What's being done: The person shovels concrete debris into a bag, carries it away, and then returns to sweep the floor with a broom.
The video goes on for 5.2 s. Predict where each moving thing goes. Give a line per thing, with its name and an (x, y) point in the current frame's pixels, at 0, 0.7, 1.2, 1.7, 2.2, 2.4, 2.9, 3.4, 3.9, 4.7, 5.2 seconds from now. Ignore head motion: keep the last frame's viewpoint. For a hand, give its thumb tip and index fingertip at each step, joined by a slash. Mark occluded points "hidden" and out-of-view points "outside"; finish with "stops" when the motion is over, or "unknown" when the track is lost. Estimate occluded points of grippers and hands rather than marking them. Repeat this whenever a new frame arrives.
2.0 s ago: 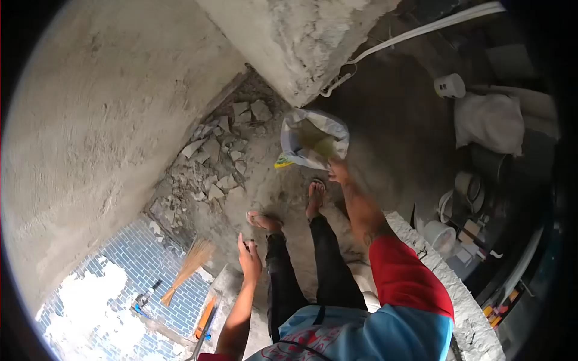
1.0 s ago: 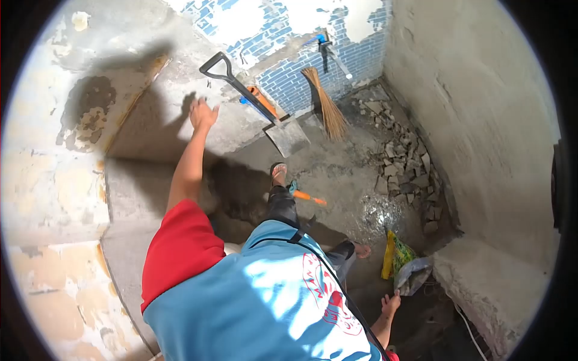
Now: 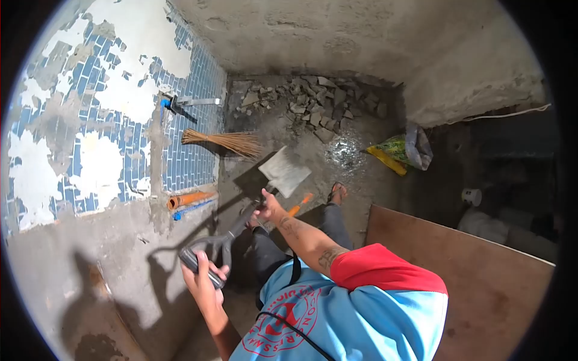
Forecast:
metal shovel with black D-handle: (253, 208) (269, 218) (298, 167) (290, 168) (298, 187) (305, 179) (346, 176) (375, 187) (341, 185) (355, 182) (367, 180)
left hand: (198, 251)/(203, 254) (209, 276)/(220, 284) (251, 195)/(259, 201) (226, 225)/(234, 231) (221, 240)/(229, 249) (223, 237)/(231, 248) (266, 218)/(273, 233) (311, 169)/(311, 184) (306, 216)/(314, 231) (388, 165)/(388, 182) (474, 151)/(463, 151)
right hand: (261, 189)/(253, 200) (253, 218)/(253, 221) (288, 144)/(288, 144) (273, 165)/(273, 166) (291, 175)/(291, 178) (300, 174)/(301, 175) (364, 165)/(367, 167) (392, 167)/(393, 168) (360, 175)/(355, 172) (377, 164)/(373, 167) (384, 161)/(383, 163)

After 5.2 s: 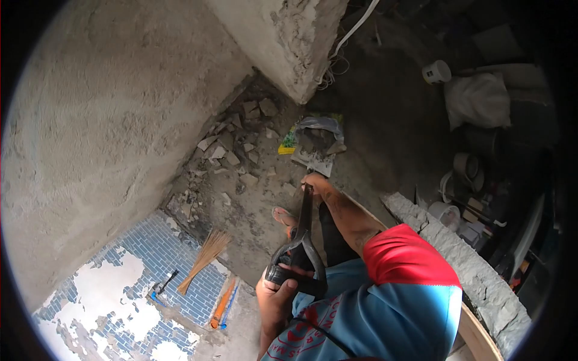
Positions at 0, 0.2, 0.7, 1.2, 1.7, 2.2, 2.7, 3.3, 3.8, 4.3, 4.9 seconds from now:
metal shovel with black D-handle: (307, 200) (310, 198) (302, 219) (272, 265) (292, 285) (297, 258) (264, 224) (271, 221) (275, 233) (275, 232) (291, 238)
left hand: (292, 280)/(289, 268) (302, 272)/(300, 259) (272, 342)/(280, 318) outside (291, 358)/(300, 359) (313, 327)/(321, 325) (279, 292)/(288, 293) (284, 297)/(291, 296) (283, 314)/(290, 314) (285, 310)/(292, 309) (276, 317)/(283, 317)
right hand: (300, 181)/(303, 181) (299, 179)/(302, 174) (295, 191)/(297, 195) (273, 222)/(276, 225) (292, 273)/(293, 274) (294, 228)/(295, 230) (263, 204)/(265, 207) (269, 211)/(272, 213) (277, 225)/(278, 226) (274, 222)/(277, 217) (290, 224)/(293, 221)

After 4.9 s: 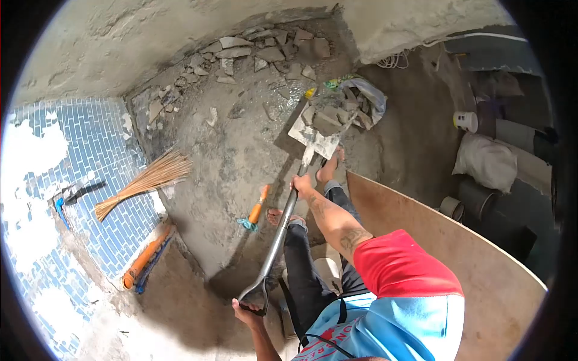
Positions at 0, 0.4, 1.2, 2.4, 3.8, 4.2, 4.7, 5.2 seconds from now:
metal shovel with black D-handle: (294, 191) (318, 178) (295, 172) (242, 133) (168, 32) (195, 27) stops
yellow-green woven sack with white rim: (361, 97) (361, 97) (350, 102) (339, 104) (339, 111) (346, 105) (342, 109) (349, 95)
left hand: (232, 302)/(243, 305) (248, 274)/(262, 282) (216, 244)/(234, 259) unknown
right hand: (293, 176)/(297, 174) (322, 158)/(330, 152) (383, 115)/(385, 117) (367, 127)/(366, 129) (376, 129)/(375, 131) (379, 123)/(380, 127) (371, 128)/(370, 134) (378, 119)/(373, 130)

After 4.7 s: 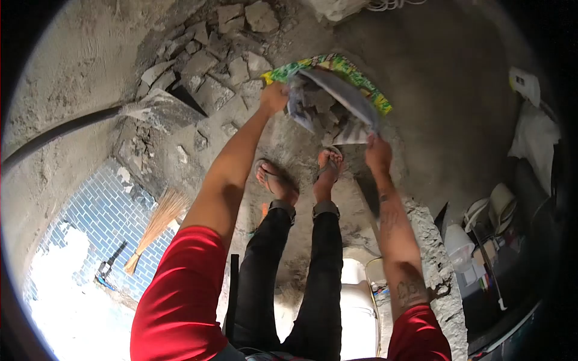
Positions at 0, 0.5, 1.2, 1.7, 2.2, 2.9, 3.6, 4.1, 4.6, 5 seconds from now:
metal shovel with black D-handle: (104, 115) (104, 115) (104, 115) (104, 115) (105, 119) (205, 242) (300, 168) (300, 143) (285, 196) (282, 188)
yellow-green woven sack with white rim: (330, 97) (294, 117) (328, 80) (337, 78) stops
left hand: (286, 90)/(283, 91) (224, 85)/(220, 87) (299, 30)/(290, 15) unknown
right hand: (370, 135)/(372, 143) (337, 185)/(338, 192) (375, 148)/(367, 164) (385, 227)/(377, 243) (311, 232)/(313, 245) (180, 308)/(180, 308) (247, 214)/(247, 219) (253, 191)/(255, 191) (239, 289)/(241, 290) (225, 305)/(227, 307)

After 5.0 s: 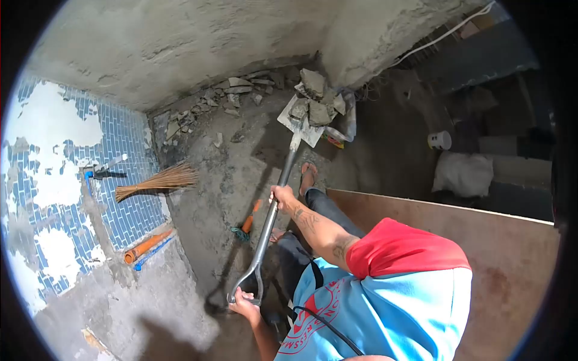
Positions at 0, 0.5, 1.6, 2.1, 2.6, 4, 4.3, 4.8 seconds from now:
metal shovel with black D-handle: (282, 183) (289, 192) (275, 159) (258, 144) hidden (287, 84) (300, 68) (277, 66)
left hand: (238, 289)/(241, 293) (229, 276)/(231, 280) (308, 100)/(302, 103) (228, 73)/(227, 83) unknown
right hand: (272, 188)/(274, 190) (281, 190)/(281, 191) (315, 125)/(310, 134) (347, 162)/(347, 165) unknown

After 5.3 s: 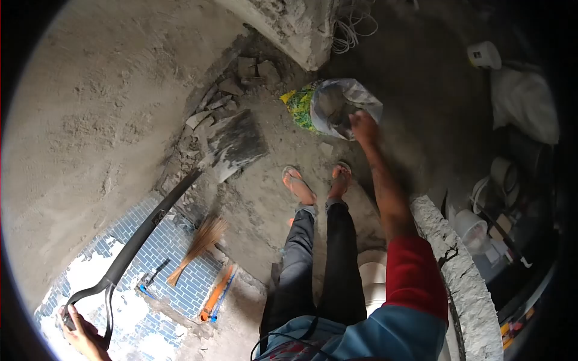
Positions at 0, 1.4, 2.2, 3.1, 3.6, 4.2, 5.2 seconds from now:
metal shovel with black D-handle: (176, 194) (170, 191) (126, 290) (194, 346) (240, 271) (234, 199) (251, 202)
yellow-green woven sack with white rim: (334, 107) (326, 114) (318, 117) stops
left hand: (67, 305)/(68, 304) (98, 273)/(99, 276) (110, 290)/(106, 289) outside/(206, 360) (236, 342)/(243, 346) (218, 275)/(225, 280) (259, 287)/(270, 290)
right hand: (351, 116)/(356, 119) (362, 129)/(363, 131) (359, 171)/(360, 177) (252, 267)/(267, 268) (248, 263)/(252, 269) (243, 185)/(243, 187) (255, 203)/(256, 205)

